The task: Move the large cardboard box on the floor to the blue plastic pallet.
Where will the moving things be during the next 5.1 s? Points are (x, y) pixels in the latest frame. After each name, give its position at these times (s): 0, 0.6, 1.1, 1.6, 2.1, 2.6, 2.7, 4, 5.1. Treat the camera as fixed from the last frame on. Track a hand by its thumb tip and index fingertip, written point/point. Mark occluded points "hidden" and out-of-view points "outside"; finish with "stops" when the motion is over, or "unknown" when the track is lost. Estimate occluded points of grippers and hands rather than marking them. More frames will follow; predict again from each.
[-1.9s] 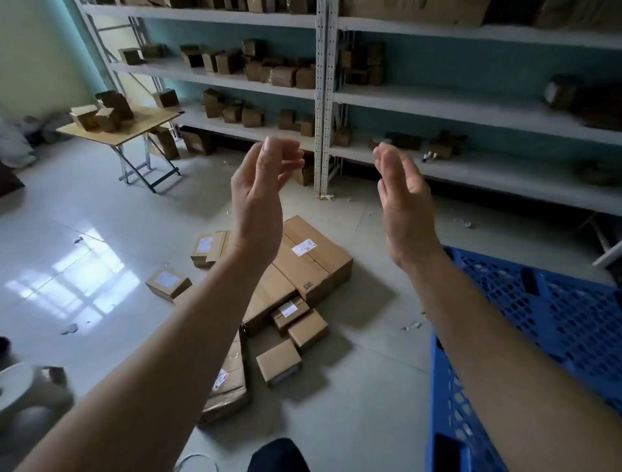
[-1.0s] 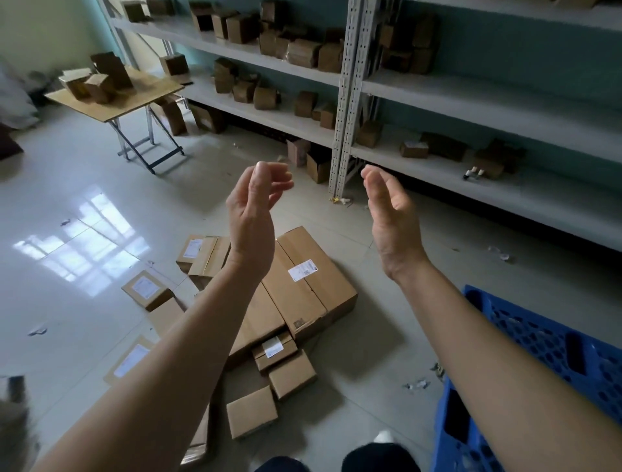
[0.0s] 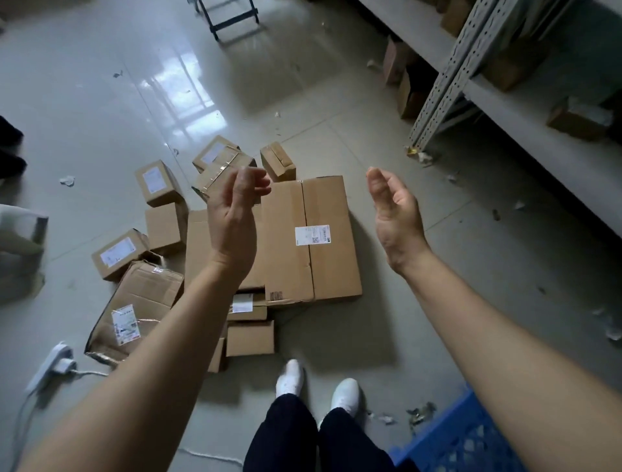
large cardboard box with white shipping label: (309, 240) (309, 240) (309, 240) (314, 243) (314, 243) (315, 247) (315, 250) (403, 233) outside
left hand: (250, 167)/(268, 176) (281, 250)/(285, 253) (277, 249)/(261, 249) (277, 244)/(269, 255) (282, 241)/(275, 251) (289, 249)/(282, 258) (288, 250)/(282, 258) (372, 208)/(352, 212) (588, 123)/(478, 145)
right hand: (365, 177)/(363, 169) (340, 245)/(345, 241) (335, 240)/(346, 235) (343, 238)/(357, 237) (341, 238)/(356, 244) (342, 241)/(359, 246) (342, 244)/(358, 249) (454, 248)/(459, 266) outside

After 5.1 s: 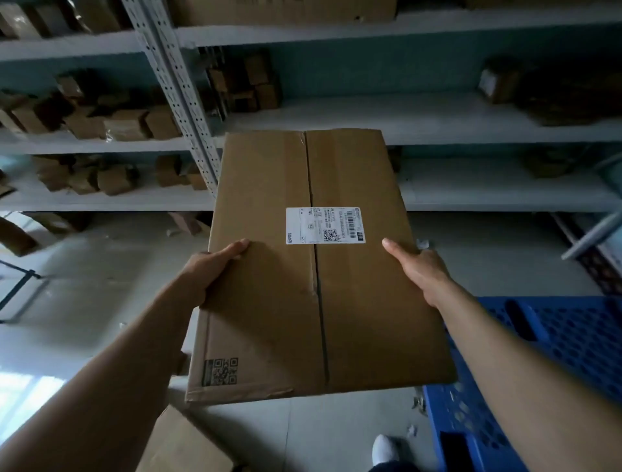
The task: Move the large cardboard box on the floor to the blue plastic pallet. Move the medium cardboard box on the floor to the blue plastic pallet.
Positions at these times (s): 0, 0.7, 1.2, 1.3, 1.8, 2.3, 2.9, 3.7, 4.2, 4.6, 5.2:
large cardboard box with white shipping label: (315, 251) (498, 231) (580, 225) (585, 225) outside (619, 271) (541, 327) (512, 354) stops
left hand: (253, 239)/(241, 260) (446, 195)/(419, 210) (541, 167)/(510, 184) (549, 163)/(518, 180) (597, 194)/(564, 211) (595, 209)/(562, 224) (529, 285)/(512, 287) (505, 317)/(494, 317) (507, 316)/(498, 310) (544, 312)/(546, 303) outside
right hand: (384, 237)/(399, 255) (598, 234)/(593, 269) outside outside outside outside (569, 362)/(559, 382) (533, 384)/(525, 403) (535, 383)/(533, 401) (547, 345)/(568, 361) outside

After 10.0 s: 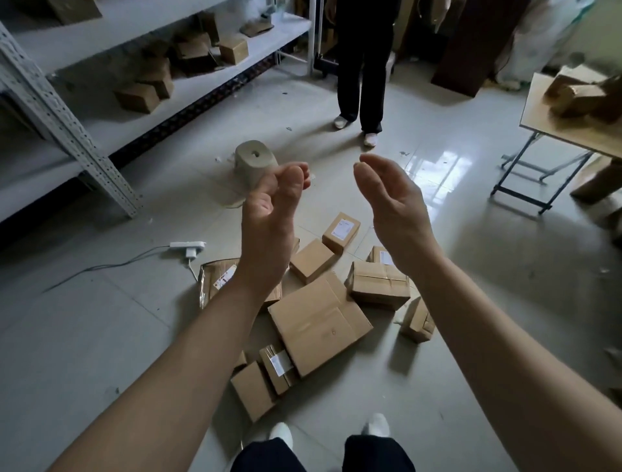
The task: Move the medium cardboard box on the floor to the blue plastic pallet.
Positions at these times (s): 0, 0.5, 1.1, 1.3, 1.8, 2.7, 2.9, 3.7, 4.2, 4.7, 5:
medium cardboard box with CHANDO tape: (320, 323) (320, 323) (320, 323) (320, 323) (318, 322) (324, 324) (324, 323) (326, 316) (317, 298) (323, 278) (336, 260)
left hand: (299, 170)/(311, 170) (321, 227)/(325, 226) (298, 307)/(300, 305) (293, 313)/(297, 313) (293, 324)/(282, 333) (299, 320)/(286, 329) (302, 320)/(293, 328) (301, 309)/(287, 316) (293, 293)/(283, 299) (295, 268)/(284, 276) (304, 243)/(291, 256)
right hand: (355, 168)/(356, 156) (366, 219)/(363, 211) (339, 292)/(340, 286) (338, 297)/(340, 289) (343, 303)/(355, 303) (348, 309)/(360, 315) (347, 308)/(359, 314) (350, 302)/(358, 307) (346, 286)/(351, 290) (357, 264)/(362, 271) (376, 242)/(381, 254)

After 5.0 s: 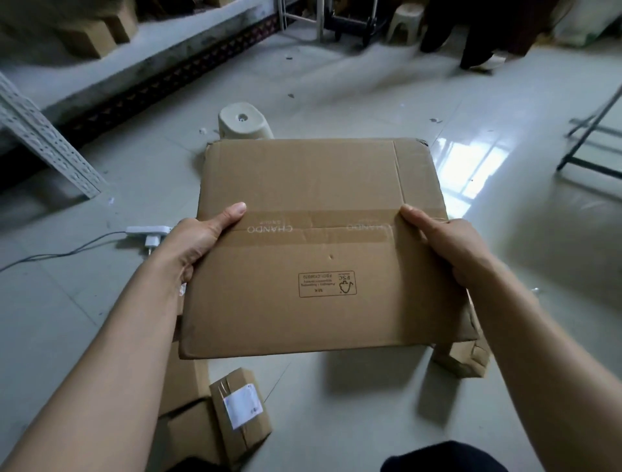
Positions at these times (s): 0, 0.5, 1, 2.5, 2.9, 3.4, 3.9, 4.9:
medium cardboard box with CHANDO tape: (324, 241) outside hidden hidden hidden hidden hidden hidden
left hand: (249, 201)/(235, 231) outside unknown
right hand: (402, 202)/(410, 229) outside unknown

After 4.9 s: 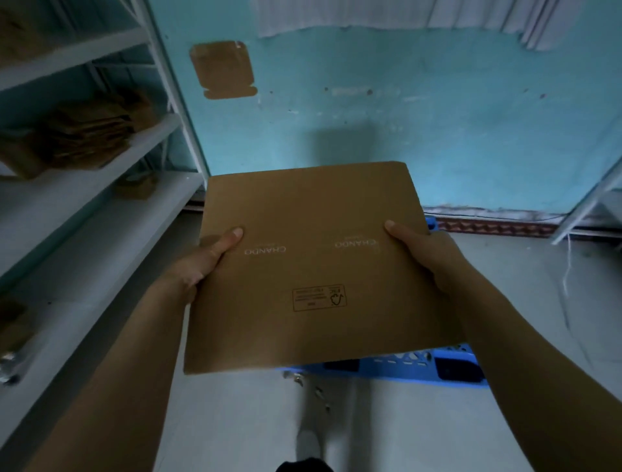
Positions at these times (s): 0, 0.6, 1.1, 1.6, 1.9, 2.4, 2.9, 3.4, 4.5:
medium cardboard box with CHANDO tape: (316, 263) (354, 192) (405, 185) (392, 224) (377, 262) (365, 282) (358, 283) (357, 282) (355, 278)
left hand: (246, 226)/(243, 247) (308, 162)/(298, 179) (364, 164)/(349, 182) (359, 205)/(346, 221) (350, 245)/(341, 257) (342, 268)/(332, 275) (335, 270)/(319, 267) (334, 277)/(320, 266) (340, 240)/(339, 237)
right hand: (385, 219)/(400, 234) (412, 171)/(427, 195) (453, 168)/(462, 187) (427, 209)/(438, 227) (406, 253)/(414, 264) (389, 273)/(399, 282) (382, 274)/(388, 282) (381, 275)/(387, 286) (354, 245)/(355, 242)

